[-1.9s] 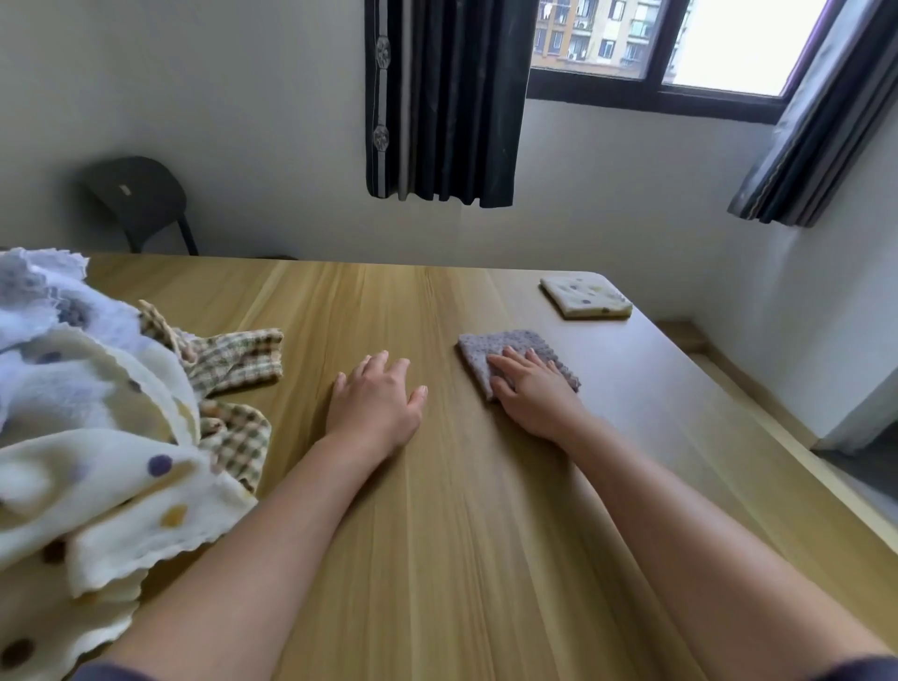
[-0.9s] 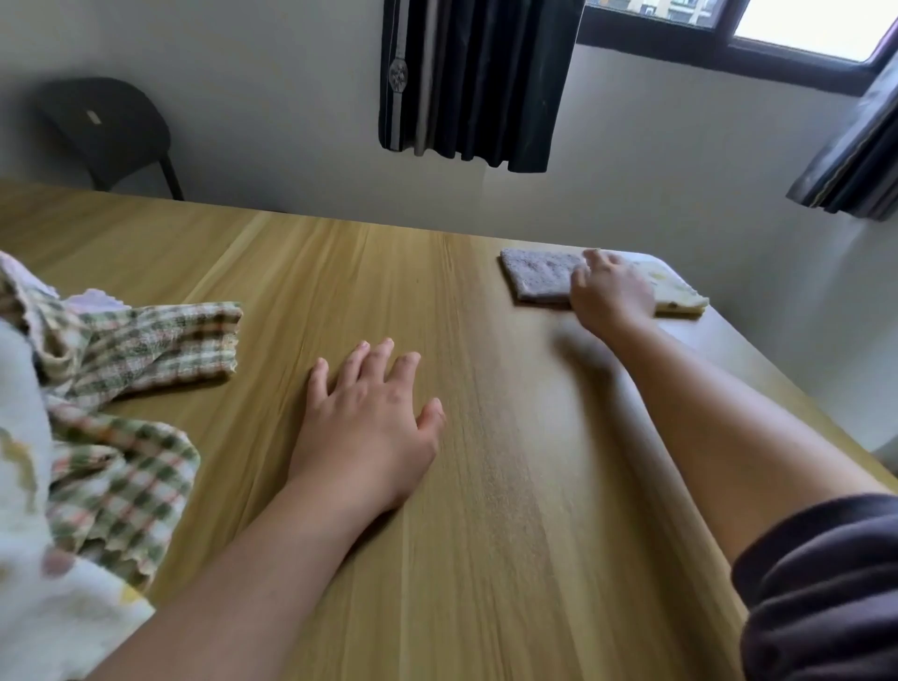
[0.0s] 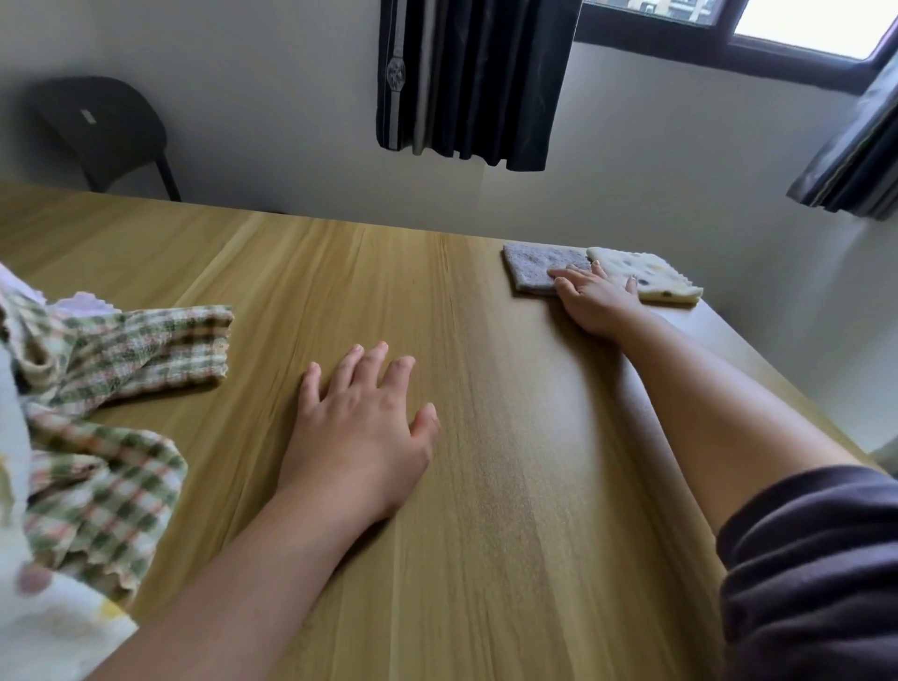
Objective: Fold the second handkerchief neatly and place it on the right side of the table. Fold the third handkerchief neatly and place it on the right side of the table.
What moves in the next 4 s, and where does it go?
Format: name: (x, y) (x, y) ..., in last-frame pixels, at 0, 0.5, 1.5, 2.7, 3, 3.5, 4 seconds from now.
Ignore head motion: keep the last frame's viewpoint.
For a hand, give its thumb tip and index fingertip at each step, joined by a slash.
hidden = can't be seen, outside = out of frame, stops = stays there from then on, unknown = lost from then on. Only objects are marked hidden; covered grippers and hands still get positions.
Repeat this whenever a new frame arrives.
cream polka-dot handkerchief: (42, 628) (42, 628) outside (349, 596) (395, 550) (431, 669) (359, 576)
left hand: (429, 390)/(408, 338) (417, 386)/(401, 348) outside outside/(25, 632) outside outside (158, 549)/(162, 470)
right hand: (562, 276)/(549, 270) (530, 328)/(519, 306) (88, 595)/(106, 573) (551, 612)/(548, 578) (587, 575)/(577, 562) (654, 548)/(564, 518) (565, 601)/(623, 466)

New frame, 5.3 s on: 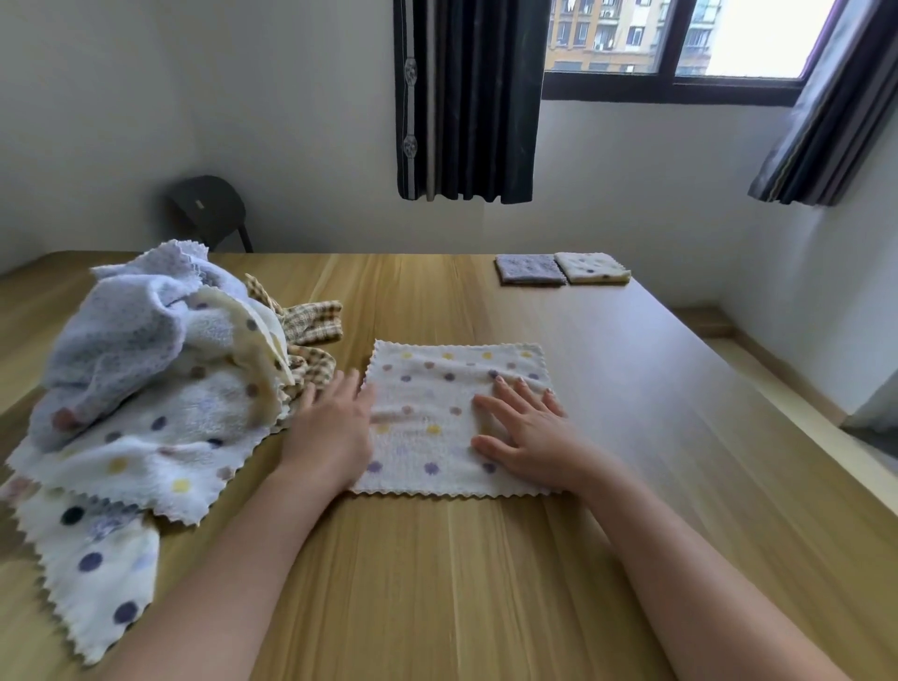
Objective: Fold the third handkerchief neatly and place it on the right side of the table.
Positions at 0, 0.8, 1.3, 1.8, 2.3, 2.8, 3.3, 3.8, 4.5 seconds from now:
cream polka-dot handkerchief: (449, 417) (446, 396) (452, 403) (456, 391) (453, 386) (451, 386) (450, 385) (437, 389) (451, 383)
left hand: (364, 407)/(376, 365) (398, 442)/(399, 429) (356, 389)/(354, 400) (364, 346)/(365, 357) (362, 349)/(370, 362) (363, 348)/(360, 342) (444, 389)/(439, 351) (411, 368)/(387, 347) (426, 415)/(417, 415)
right hand: (472, 436)/(473, 391) (495, 442)/(475, 425) (546, 392)/(533, 402) (539, 354)/(528, 370) (531, 347)/(529, 361) (530, 343)/(538, 346) (463, 390)/(460, 360) (481, 384)/(473, 400) (467, 432)/(438, 407)

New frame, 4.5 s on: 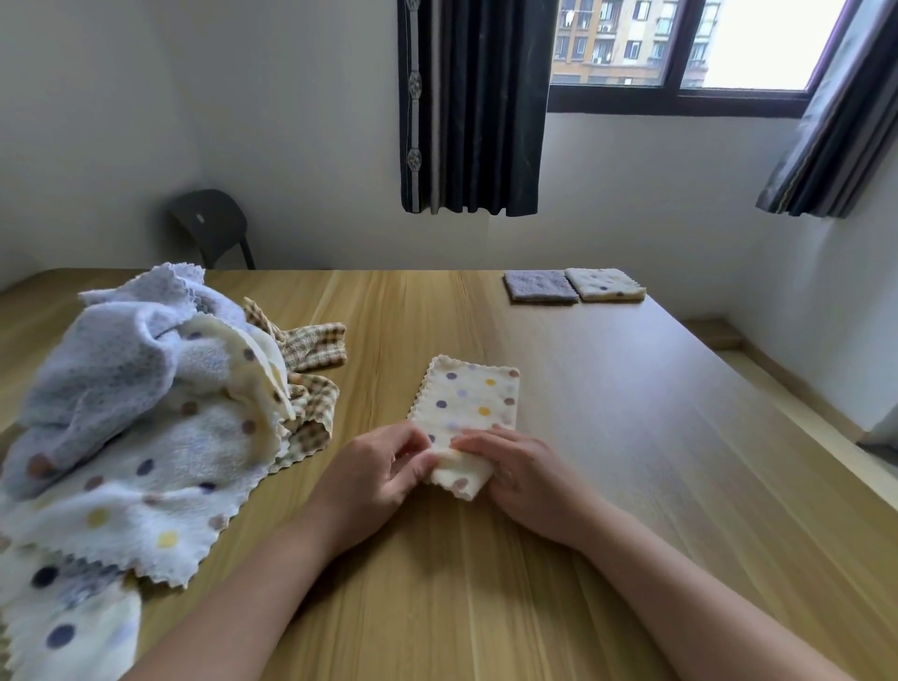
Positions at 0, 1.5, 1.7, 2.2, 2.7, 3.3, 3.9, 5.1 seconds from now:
cream polka-dot handkerchief: (466, 418) (463, 403) (468, 404) (474, 406) (459, 404) (466, 404) (476, 403) (473, 418)
left hand: (440, 457)/(428, 454) (410, 380)/(409, 395) (439, 372)/(433, 361) (471, 406)/(453, 365) (448, 400)/(429, 363) (430, 396)/(417, 359) (439, 408)/(446, 410) (438, 436)/(428, 436)
right hand: (483, 472)/(450, 444) (505, 382)/(508, 382) (503, 387)/(512, 381) (498, 407)/(501, 408) (472, 401)/(466, 374) (490, 395)/(503, 397) (507, 408)/(491, 383) (506, 423)/(484, 438)

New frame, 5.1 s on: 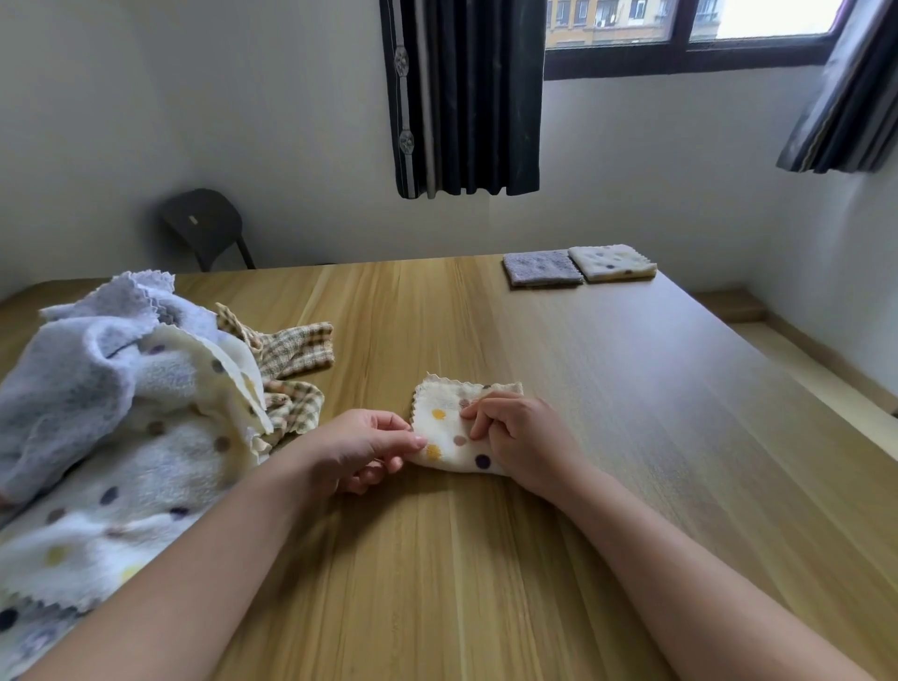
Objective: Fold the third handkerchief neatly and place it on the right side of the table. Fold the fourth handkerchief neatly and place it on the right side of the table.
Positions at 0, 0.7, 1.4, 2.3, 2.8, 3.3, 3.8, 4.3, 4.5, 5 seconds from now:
cream polka-dot handkerchief: (462, 424) (461, 426) (460, 429) (479, 356) (466, 282) (466, 269) stops
cream polka-dot handkerchief: (140, 470) (140, 470) (140, 470) (140, 470) (140, 470) (140, 470) (140, 470) (140, 470) (249, 438) (247, 412)
left hand: (428, 443)/(416, 443) (433, 475)/(429, 462) (428, 459)/(422, 468) (417, 350)/(401, 322) (414, 341)/(392, 316) (413, 339)/(391, 314) (392, 345)/(389, 336) (238, 435)/(257, 412) (184, 440)/(178, 371) (195, 419)/(150, 338)
right hand: (502, 424)/(479, 442) (502, 424)/(481, 443) (498, 427)/(479, 447) (464, 374)/(454, 353) (453, 293)/(448, 285) (451, 276)/(448, 269) (450, 319)/(446, 304) (343, 409)/(341, 403) (232, 394)/(243, 380) (252, 359)/(238, 374)

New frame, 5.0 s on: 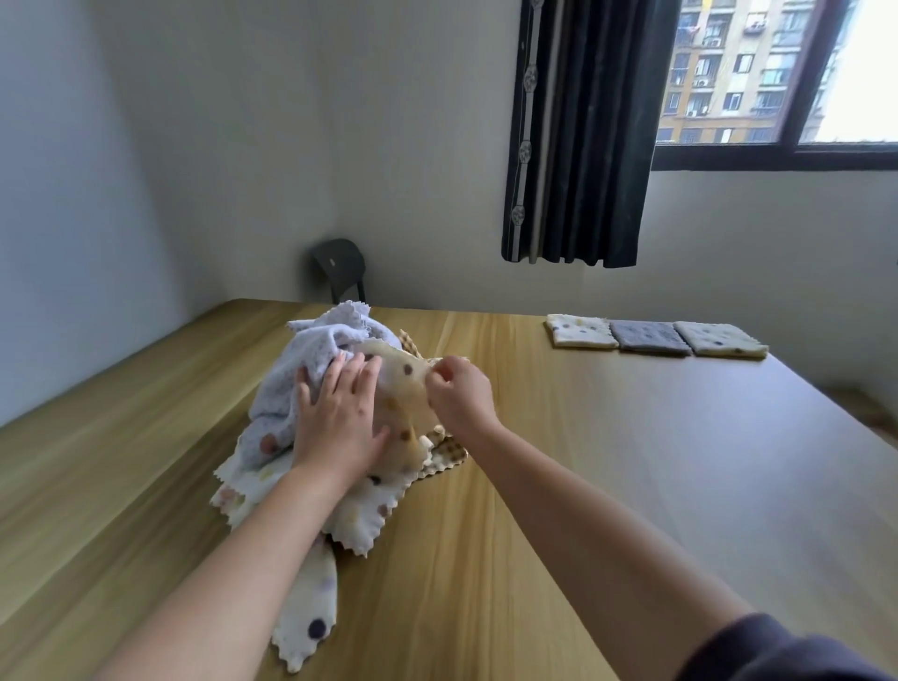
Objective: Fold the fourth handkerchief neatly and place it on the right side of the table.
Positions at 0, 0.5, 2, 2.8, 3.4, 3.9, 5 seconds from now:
cream polka-dot handkerchief: (393, 421) (478, 381) (550, 538) (572, 486) (575, 464) (577, 458) (572, 480)
left hand: (390, 414)/(374, 349) (374, 415)/(349, 360) (541, 451)/(544, 429) (559, 509)/(542, 501) (567, 527)/(551, 468) (550, 483)/(538, 490) (495, 448)/(503, 456)
right hand: (439, 374)/(428, 384) (599, 319)/(581, 306) (669, 432)/(660, 424) (617, 476)/(611, 456) (664, 498)/(633, 463) (608, 519)/(612, 500) (705, 466)/(692, 468)

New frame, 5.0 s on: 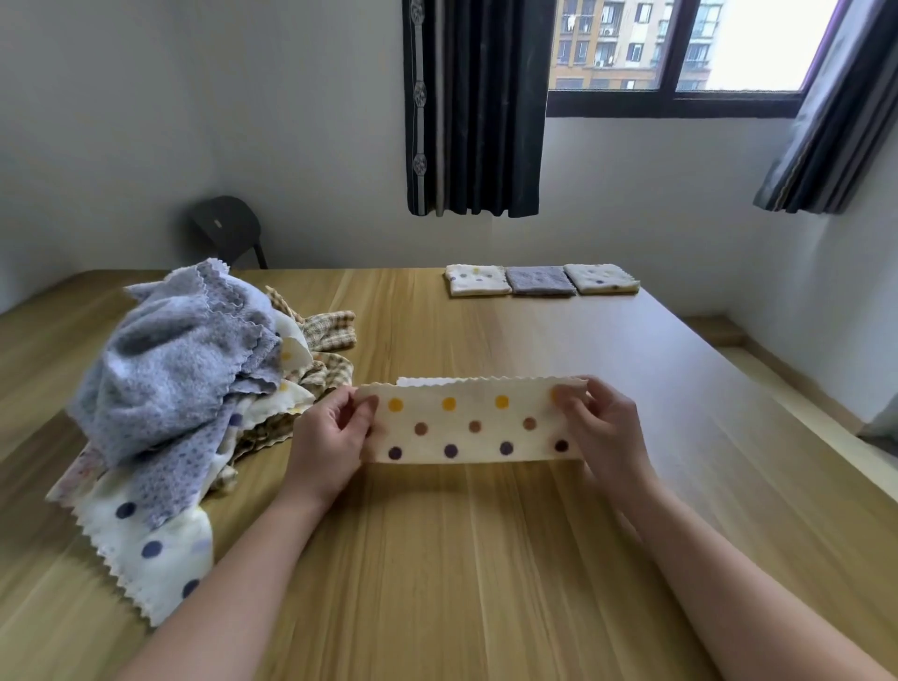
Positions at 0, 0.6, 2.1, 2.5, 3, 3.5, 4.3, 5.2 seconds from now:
cream polka-dot handkerchief: (471, 421) (478, 412) (478, 406) (466, 422) (468, 421) (470, 414) (464, 401) (462, 382)
left hand: (371, 398)/(380, 405) (387, 364)/(387, 386) (460, 408)/(439, 370) (419, 385)/(403, 386) (447, 403)/(449, 412) (462, 423)/(457, 419) (423, 421)/(450, 388) (413, 360)/(413, 367)
right hand: (563, 390)/(552, 394) (557, 373)/(554, 391) (497, 400)/(497, 375) (535, 386)/(528, 380) (513, 387)/(504, 394) (526, 403)/(492, 378) (508, 397)/(484, 406) (482, 355)/(487, 369)

